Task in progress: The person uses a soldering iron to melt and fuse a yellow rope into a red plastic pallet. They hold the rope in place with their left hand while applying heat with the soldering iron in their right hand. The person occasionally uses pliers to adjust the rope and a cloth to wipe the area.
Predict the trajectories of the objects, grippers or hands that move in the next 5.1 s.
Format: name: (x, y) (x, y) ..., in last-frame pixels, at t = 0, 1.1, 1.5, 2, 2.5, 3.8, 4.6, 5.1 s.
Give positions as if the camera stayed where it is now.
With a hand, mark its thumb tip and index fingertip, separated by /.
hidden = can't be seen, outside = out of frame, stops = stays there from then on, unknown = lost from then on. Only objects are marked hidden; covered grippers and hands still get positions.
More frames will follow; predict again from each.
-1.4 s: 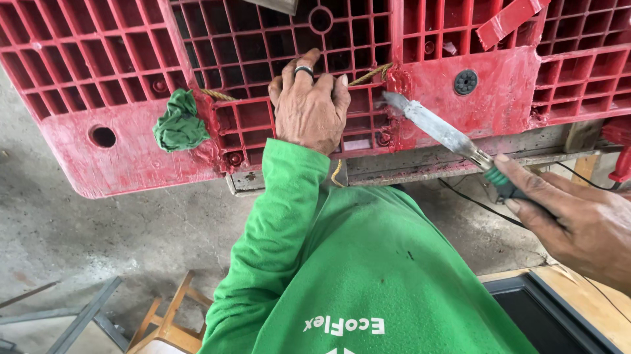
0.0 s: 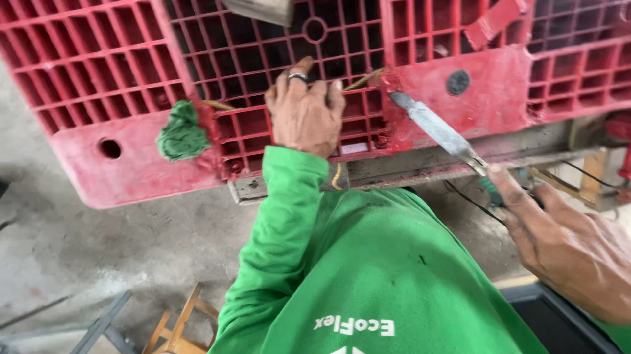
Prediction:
soldering iron with green and black handle: (461, 150) (435, 186) (429, 176) (439, 168) (439, 164) (422, 156) stops
left hand: (345, 82)/(330, 92) (360, 88)/(349, 88) (363, 91)/(353, 88) (363, 91)/(354, 86) (364, 90)/(356, 86) (355, 90)/(353, 81) stops
right hand: (520, 223)/(509, 171) (445, 260)/(460, 218) (432, 248)/(448, 206) (436, 241)/(455, 201) (448, 236)/(459, 193) (430, 231)/(435, 180) (432, 229)/(439, 181) (436, 232)/(442, 180)

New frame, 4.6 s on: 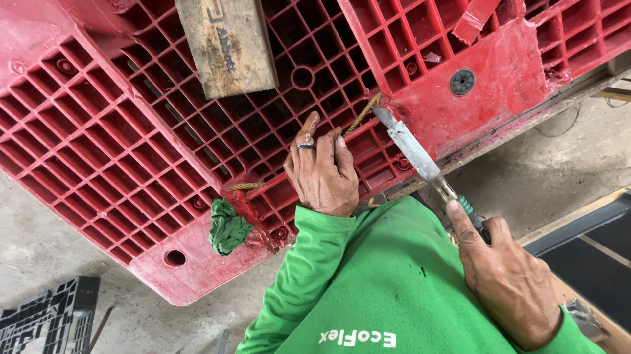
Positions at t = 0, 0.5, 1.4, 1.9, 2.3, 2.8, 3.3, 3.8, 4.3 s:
soldering iron with green and black handle: (431, 173) (435, 172) (454, 168) (461, 169) (460, 162) (464, 157) (474, 140) (478, 131) (482, 127)
left hand: (341, 139)/(337, 130) (340, 140)/(336, 132) (344, 149)/(339, 148) (344, 148)/(339, 148) (342, 145)/(337, 147) (341, 143)/(336, 144) (341, 145)/(335, 144) (342, 139)/(334, 137) (340, 136)/(334, 138)
right hand: (461, 247)/(455, 198) (467, 248)/(458, 195) (498, 234)/(485, 180) (504, 233)/(491, 178) (513, 227)/(498, 175) (521, 222)/(503, 171) (546, 203)/(518, 154) (547, 188)/(518, 137) (554, 186)/(520, 137)

